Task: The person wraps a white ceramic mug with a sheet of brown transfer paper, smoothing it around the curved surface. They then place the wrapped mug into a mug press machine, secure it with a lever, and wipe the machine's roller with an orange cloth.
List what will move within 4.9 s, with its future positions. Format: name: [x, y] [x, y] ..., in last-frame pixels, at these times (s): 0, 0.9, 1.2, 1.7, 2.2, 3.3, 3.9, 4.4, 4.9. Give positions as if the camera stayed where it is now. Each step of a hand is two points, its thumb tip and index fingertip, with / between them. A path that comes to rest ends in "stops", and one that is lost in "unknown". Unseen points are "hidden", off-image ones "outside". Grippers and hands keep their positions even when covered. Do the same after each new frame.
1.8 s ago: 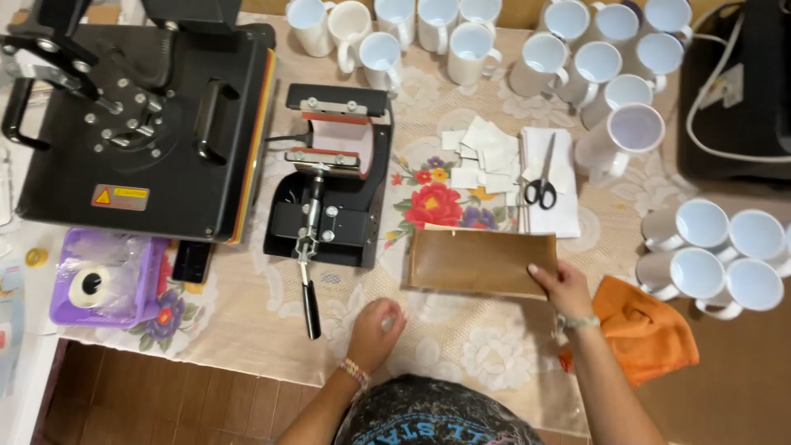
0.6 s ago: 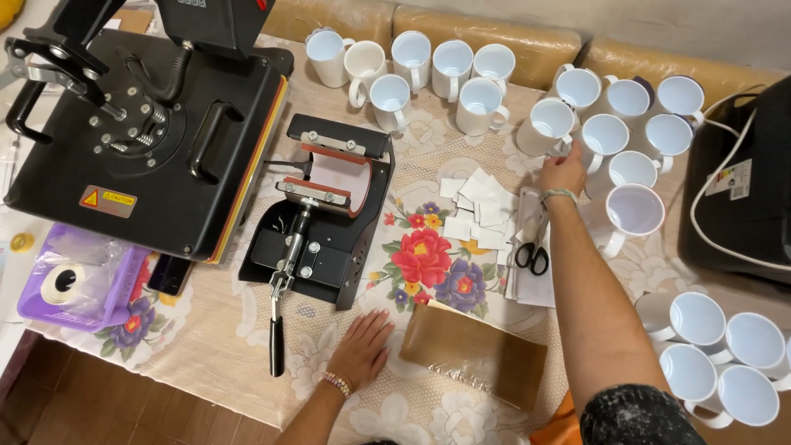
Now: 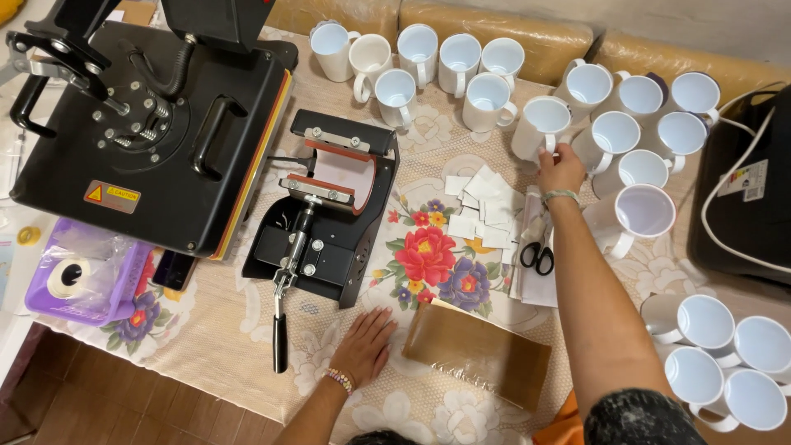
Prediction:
white ceramic mug: [541, 126] [427, 393] [415, 419] outside outside outside outside outside outside
left hand: [389, 347]/[397, 323] [409, 392]/[449, 314] [386, 360]/[471, 385] [415, 411]/[494, 412] [414, 413]/[493, 406] [424, 437]/outside outside outside [420, 425]/[496, 435]
right hand: [544, 148]/[544, 155] [453, 426]/[441, 393] outside outside outside outside/[482, 434] outside/[487, 428] outside/[490, 405] outside

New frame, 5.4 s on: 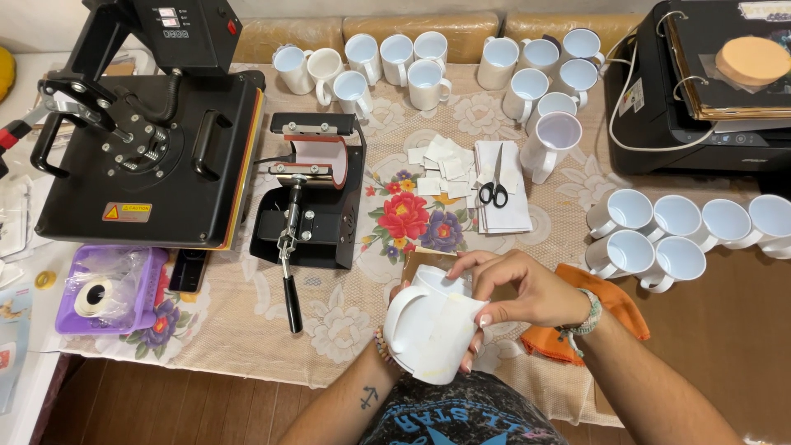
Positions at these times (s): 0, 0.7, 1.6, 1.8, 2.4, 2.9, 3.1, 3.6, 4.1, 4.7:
white ceramic mug: [435, 325] [448, 323] [458, 347] [461, 338] [443, 327] [445, 285] [452, 275] [474, 286] stops
brown transfer sheet: [426, 261] [426, 261] [426, 261] [426, 261] [426, 261] [426, 261] [426, 261] [439, 280] [436, 278] [491, 278]
left hand: [412, 287]/[481, 302] [439, 298]/[470, 282] [456, 363]/[471, 301] [465, 364]/[459, 286] [424, 365]/[440, 275] [436, 280]/[441, 249] [433, 259]/[441, 247] [416, 285]/[409, 276] [418, 282]/[414, 281] [452, 287]/[448, 290]
right hand: [473, 323]/[475, 317] [482, 294]/[476, 289] [464, 290]/[467, 289] [474, 283]/[474, 285] [518, 297]/[512, 291] [467, 325]/[462, 316] [472, 290]/[472, 292] [478, 292]/[482, 301] [474, 296]/[481, 304] [468, 290]/[475, 299]

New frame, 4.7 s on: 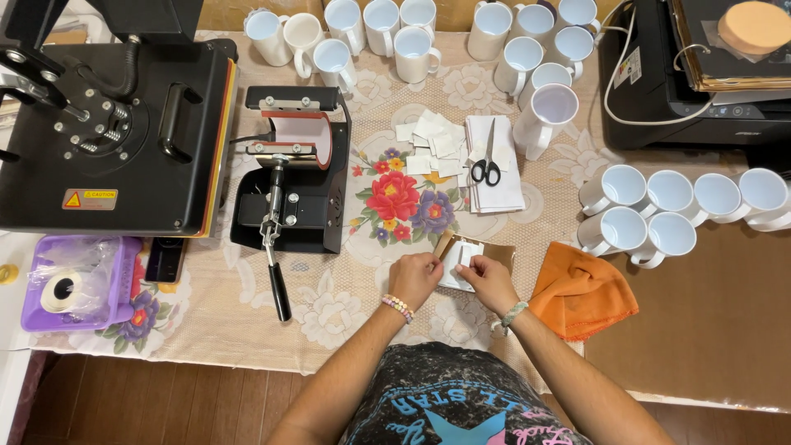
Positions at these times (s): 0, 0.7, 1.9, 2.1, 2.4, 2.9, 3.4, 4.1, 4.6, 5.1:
white ceramic mug: [461, 263] [468, 264] [460, 288] [457, 297] [449, 305] [430, 259] [434, 252] [440, 248] [440, 259] [446, 280]
left hand: [442, 265]/[439, 268] [447, 273]/[454, 261] [461, 331]/[439, 246] [461, 339]/[438, 245] [467, 340]/[431, 259] [450, 305]/[385, 213] [450, 291]/[385, 203] [451, 284]/[386, 206] [458, 308]/[421, 210] [429, 250]/[444, 236]
right hand: [459, 268]/[466, 277] [457, 260]/[467, 271] [494, 326]/[486, 309] [499, 330]/[490, 310] [495, 315]/[493, 305] [480, 289]/[484, 270] [458, 298]/[474, 284] [473, 281]/[472, 267] [486, 283]/[497, 266] [488, 290]/[491, 284]

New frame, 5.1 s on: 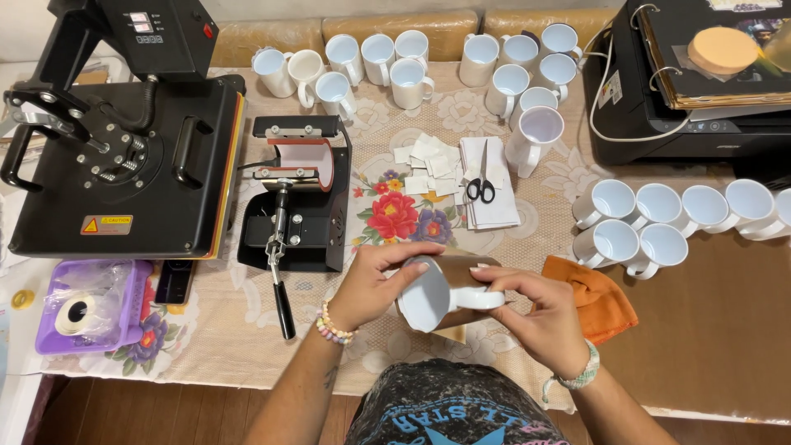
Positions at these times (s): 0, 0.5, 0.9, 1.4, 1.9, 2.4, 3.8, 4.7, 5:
white ceramic mug: [442, 293] [439, 296] [454, 253] [447, 259] [444, 261] [452, 245] [455, 276] [428, 280] [428, 319]
brown transfer sheet: [463, 274] [460, 275] [457, 274] [448, 278] [447, 277] [451, 236] [463, 283] [451, 281] [463, 303]
scorched cream paper sheet: [454, 333] [454, 333] [454, 333] [454, 333] [454, 333] [454, 333] [439, 305] [440, 305] [453, 279]
left hand: [426, 265]/[440, 250] [424, 266]/[432, 253] [462, 293]/[432, 229] [461, 289]/[430, 228] [460, 284]/[429, 230] [460, 291]/[467, 278] [436, 320]/[428, 323] [440, 319]/[417, 245] [436, 365]/[424, 269]
right hand: [483, 301]/[485, 295] [480, 306]/[484, 303] [491, 261]/[501, 255] [471, 271]/[480, 247] [472, 270]/[481, 256] [478, 248]/[479, 253] [471, 286]/[471, 274] [455, 294]/[459, 275] [483, 323]/[481, 317]

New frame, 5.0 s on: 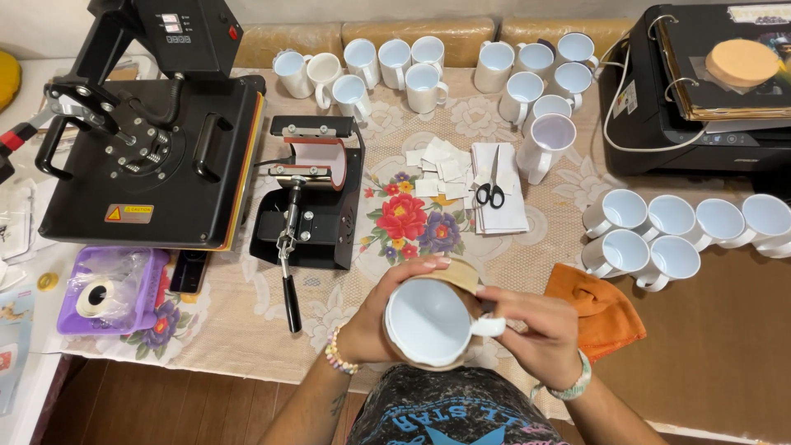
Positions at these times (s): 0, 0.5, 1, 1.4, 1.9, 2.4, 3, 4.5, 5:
white ceramic mug: [431, 318] [434, 341] [463, 304] [467, 309] [464, 268] [443, 259] [431, 258] [419, 272] [380, 181]
brown transfer sheet: [467, 304] [481, 338] [493, 320] [488, 321] [475, 227] [451, 275] [444, 273] [431, 286] [388, 190]
scorched cream paper sheet: [455, 276] [450, 293] [470, 283] [468, 291] [415, 311] [443, 297] [433, 294] [425, 304] [382, 171]
left hand: [437, 363]/[430, 268] [440, 380]/[426, 298] [439, 387]/[443, 295] [422, 329]/[447, 315] [398, 321]/[405, 225] [449, 321]/[413, 202] [448, 301]/[400, 204] [435, 317]/[392, 241] [307, 323]/[287, 301]
right hand: [486, 325]/[485, 319] [496, 337]/[498, 344] [506, 342]/[508, 335] [490, 359]/[494, 354] [503, 289]/[518, 284] [469, 274]/[483, 267] [462, 276]/[473, 268] [441, 298]/[455, 283] [399, 197]/[403, 183]

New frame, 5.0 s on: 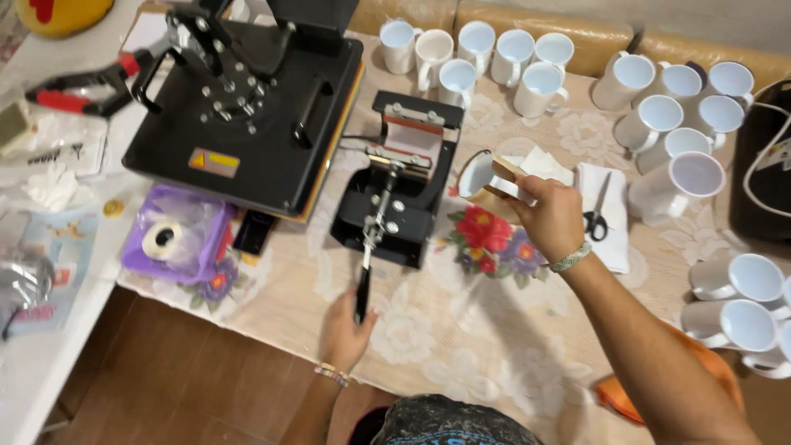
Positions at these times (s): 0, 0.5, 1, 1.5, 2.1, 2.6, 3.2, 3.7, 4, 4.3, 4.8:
white ceramic mug: [492, 180] [484, 167] [431, 204] [421, 205] [410, 200] [397, 205] [380, 213] [379, 214] [420, 205] [477, 157] [468, 159]
brown transfer sheet: [498, 192] [480, 165] [429, 199] [421, 200] [411, 196] [402, 215] [386, 222] [386, 224] [424, 200] [476, 145] [465, 149]
scorched cream paper sheet: [509, 173] [498, 158] [446, 186] [439, 186] [425, 180] [398, 190] [379, 200] [380, 202] [431, 185] [482, 140] [465, 173]
left hand: [375, 310]/[356, 282] [373, 299]/[353, 299] [410, 239]/[431, 168] [408, 238]/[419, 189] [402, 239]/[410, 173] [384, 177]/[412, 183] [382, 205]/[417, 201] [382, 208]/[414, 210] [360, 209]/[357, 216] [375, 298]/[362, 296] [380, 299]/[362, 295]
right hand: [509, 202]/[517, 188] [491, 180]/[488, 190] [434, 225]/[431, 218] [426, 224]/[421, 220] [416, 217]/[412, 213] [391, 232]/[392, 234] [368, 237]/[375, 238] [372, 238]/[379, 238] [440, 216]/[438, 214] [480, 160]/[485, 161] [469, 164]/[476, 161]

